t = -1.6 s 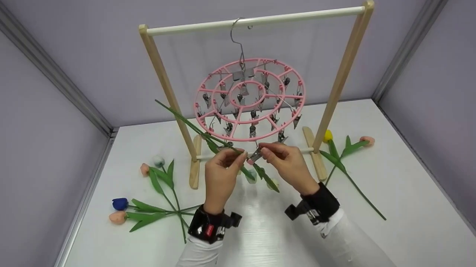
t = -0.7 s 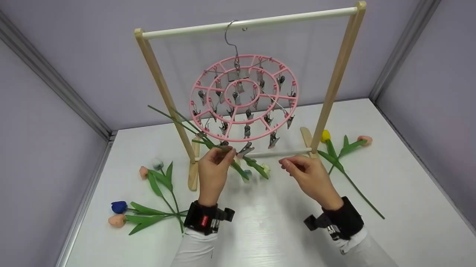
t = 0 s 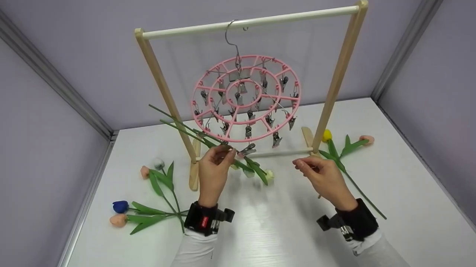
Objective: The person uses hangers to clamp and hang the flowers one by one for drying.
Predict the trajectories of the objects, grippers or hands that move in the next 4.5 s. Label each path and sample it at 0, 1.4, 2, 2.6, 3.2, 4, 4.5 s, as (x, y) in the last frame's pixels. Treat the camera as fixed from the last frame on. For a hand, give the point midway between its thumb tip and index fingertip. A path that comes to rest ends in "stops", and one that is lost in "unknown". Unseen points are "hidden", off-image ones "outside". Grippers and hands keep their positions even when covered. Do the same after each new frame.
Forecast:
peach pink tulip: (341, 156) (342, 160) (336, 162) (347, 156) (302, 171) (253, 195) (249, 199)
left hand: (233, 148) (260, 221) (258, 228) (254, 226) (252, 206) (254, 188) (245, 184)
right hand: (295, 161) (339, 166) (328, 169) (342, 154) (300, 170) (258, 198) (256, 204)

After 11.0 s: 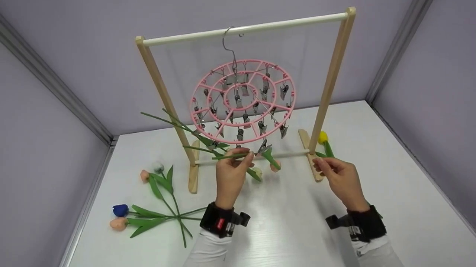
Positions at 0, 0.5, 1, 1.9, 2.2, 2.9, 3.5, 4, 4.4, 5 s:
yellow tulip: (329, 154) (329, 154) (329, 154) (346, 178) (344, 175) (352, 185) (298, 193) (291, 195) (288, 194) (270, 185)

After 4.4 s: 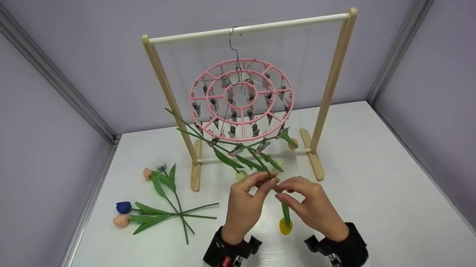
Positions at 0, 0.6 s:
yellow tulip: (280, 191) (260, 180)
right hand: (277, 192) (294, 130)

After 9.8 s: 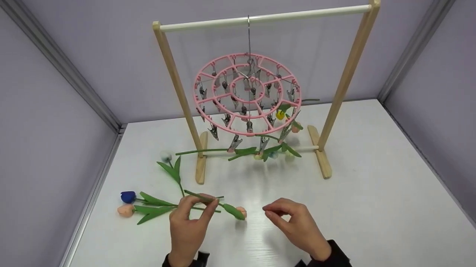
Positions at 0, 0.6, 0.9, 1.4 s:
peach pink tulip: (216, 202) (237, 208) (233, 206) (245, 201)
left hand: (217, 199) (235, 206) (231, 203) (200, 147)
right hand: (264, 209) (238, 211) (231, 206) (243, 201)

